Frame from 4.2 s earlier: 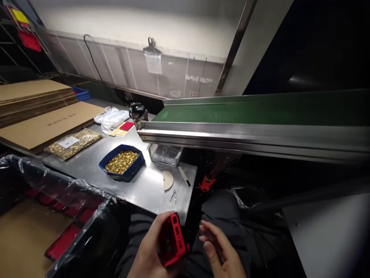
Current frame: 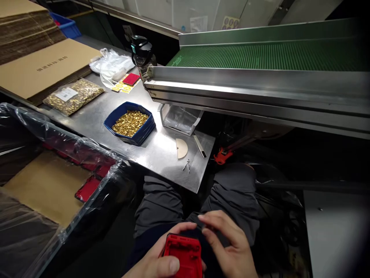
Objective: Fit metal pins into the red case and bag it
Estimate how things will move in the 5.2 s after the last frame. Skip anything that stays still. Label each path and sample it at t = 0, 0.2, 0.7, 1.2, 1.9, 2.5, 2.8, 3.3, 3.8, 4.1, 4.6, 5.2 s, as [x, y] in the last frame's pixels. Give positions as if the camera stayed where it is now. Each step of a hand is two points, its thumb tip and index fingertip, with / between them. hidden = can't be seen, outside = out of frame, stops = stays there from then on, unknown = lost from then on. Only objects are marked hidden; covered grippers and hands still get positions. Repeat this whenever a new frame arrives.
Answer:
red plastic case with black trim: [183, 258] [178, 256] [176, 266] [179, 265] [177, 264] [181, 266] [183, 267] [187, 276] [184, 272] [185, 270] [186, 272] [186, 274]
metal nail clippers: [187, 165] [187, 165] [189, 165] [198, 181] [185, 245] [186, 247] [187, 247] [187, 240] [199, 179] [197, 216] [181, 239] [181, 238]
left hand: [178, 262]/[193, 227] [167, 254]/[188, 223] outside/[189, 236] [162, 277]/[190, 230] outside/[193, 231] outside/[194, 233] outside/[194, 238] [194, 267]/[200, 243] [177, 262]/[191, 228] [179, 268]/[190, 229] [183, 269]/[195, 234] [187, 260]/[192, 241]
right hand: [206, 234]/[199, 225] [209, 210]/[202, 207] [187, 167]/[191, 168] [197, 185]/[198, 184] [192, 259]/[187, 245] [194, 261]/[188, 246] [195, 258]/[189, 248] [197, 251]/[185, 244] [196, 181]/[198, 178] [201, 226]/[199, 215] [191, 248]/[180, 236] [190, 244]/[181, 229]

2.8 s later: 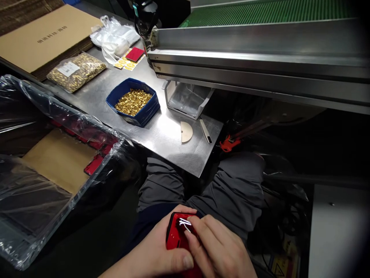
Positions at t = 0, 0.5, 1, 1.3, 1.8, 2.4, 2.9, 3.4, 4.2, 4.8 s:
red plastic case with black trim: [180, 241] [184, 249] [181, 245] [182, 243] [183, 246] [183, 247] [183, 250] [181, 245] stops
metal nail clippers: [186, 224] [186, 218] [202, 163] [198, 197] [180, 216] [180, 215] [184, 214] [188, 223] [176, 237] [185, 230]
left hand: [187, 262]/[193, 216] [191, 242]/[199, 222] [175, 235]/[190, 208] [176, 241]/[190, 209] [180, 242]/[194, 213] [185, 235]/[191, 219] [183, 240]/[192, 219] [178, 263]/[188, 203] outside/[185, 202] outside/[188, 203]
right hand: [193, 234]/[187, 225] [195, 228]/[184, 220] [199, 165]/[201, 163] [201, 206]/[200, 196] [190, 225]/[179, 214] [189, 221]/[180, 207] [194, 223]/[183, 210] [193, 236]/[189, 222] [180, 244]/[173, 241] [187, 239]/[181, 231]

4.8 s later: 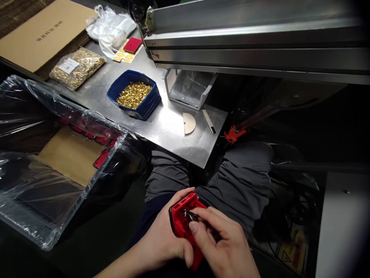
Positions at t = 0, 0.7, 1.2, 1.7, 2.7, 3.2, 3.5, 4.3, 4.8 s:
red plastic case with black trim: [187, 228] [188, 229] [190, 232] [184, 212] [188, 231] [187, 239] [189, 242] [188, 236] [192, 233]
metal nail clippers: [191, 216] [188, 219] [189, 218] [204, 151] [195, 217] [195, 236] [195, 239] [195, 233] [212, 197]
left hand: [197, 272]/[193, 192] outside/[197, 195] [195, 272]/[198, 195] [183, 211]/[184, 176] [191, 243]/[207, 202] [194, 265]/[204, 208] outside/[207, 219] [196, 255]/[202, 207] [192, 245]/[205, 208]
right hand: [193, 224]/[187, 217] [194, 227]/[187, 221] [199, 223]/[190, 223] [202, 153]/[205, 152] [199, 225]/[195, 214] [198, 242]/[185, 220] [201, 243]/[188, 231] [200, 236]/[186, 217] [213, 199]/[208, 191]

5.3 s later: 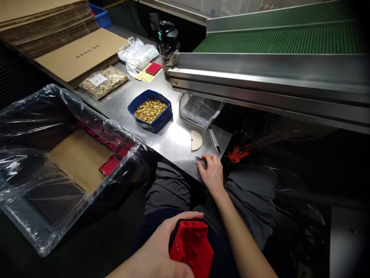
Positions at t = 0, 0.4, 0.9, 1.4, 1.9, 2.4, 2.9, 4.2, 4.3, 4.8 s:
red plastic case with black trim: [192, 249] [177, 259] [174, 268] [177, 215] [196, 196] [192, 212] [187, 215] [169, 235] [171, 237] [172, 239]
beige half-round scraper: [196, 140] [196, 140] [196, 140] [196, 140] [196, 140] [196, 140] [196, 140] [184, 241] [183, 256] [188, 247]
left hand: outside/[197, 215] outside/[210, 260] outside [165, 191]/[182, 186] [160, 186]/[175, 186] [188, 228]/[178, 186] [183, 231]/[168, 184] [170, 196]/[185, 205] [173, 197]/[185, 207] [176, 200]/[187, 209]
right hand: [199, 162]/[200, 159] [199, 184]/[195, 184] [183, 236]/[178, 237] [210, 212]/[205, 204] [208, 197]/[200, 194] [211, 210]/[199, 203] [209, 204]/[202, 199] unknown

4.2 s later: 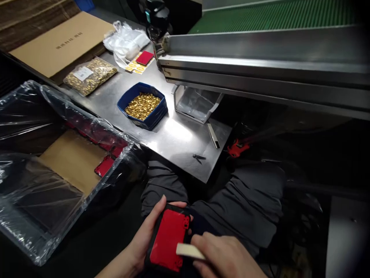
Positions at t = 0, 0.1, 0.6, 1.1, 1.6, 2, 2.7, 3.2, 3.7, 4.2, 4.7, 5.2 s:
beige half-round scraper: [185, 244] [184, 257] [189, 247] [180, 246] [177, 246] [181, 256] [183, 249] [182, 254] [177, 255] [186, 248] [184, 235] [170, 251]
left hand: [168, 198]/[184, 205] [171, 199]/[185, 207] [175, 202]/[186, 209] [174, 201]/[186, 210] [173, 203]/[185, 211] [173, 202]/[184, 210] [173, 202]/[183, 208] [173, 201]/[183, 209] [170, 203]/[181, 211] [169, 205]/[180, 211] [169, 204]/[180, 211] [174, 203]/[185, 212]

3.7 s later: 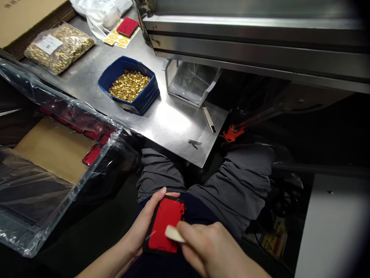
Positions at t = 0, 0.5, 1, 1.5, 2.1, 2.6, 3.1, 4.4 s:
red plastic case with black trim: [165, 225] [163, 226] [163, 223] [168, 221] [167, 222] [168, 219] [151, 202] [146, 201]
beige half-round scraper: [175, 234] [184, 226] [181, 216] [166, 232] [173, 213] [166, 217] [170, 119] [170, 119]
orange air blow gun: [233, 134] [233, 134] [233, 134] [233, 134] [233, 134] [233, 134] [233, 134] [177, 215]
left hand: [165, 187]/[177, 194] [164, 189]/[177, 194] [164, 188]/[177, 194] [169, 187]/[181, 195] [170, 188]/[180, 196] [168, 187]/[178, 195] [139, 180]/[158, 174] [136, 188]/[144, 176]
right hand: [183, 233]/[181, 233] [186, 232]/[184, 234] [187, 230]/[186, 231] [184, 240]/[184, 238] [182, 229]/[183, 229] [181, 222]/[180, 220] [198, 120]/[197, 119] [188, 219]/[193, 212]

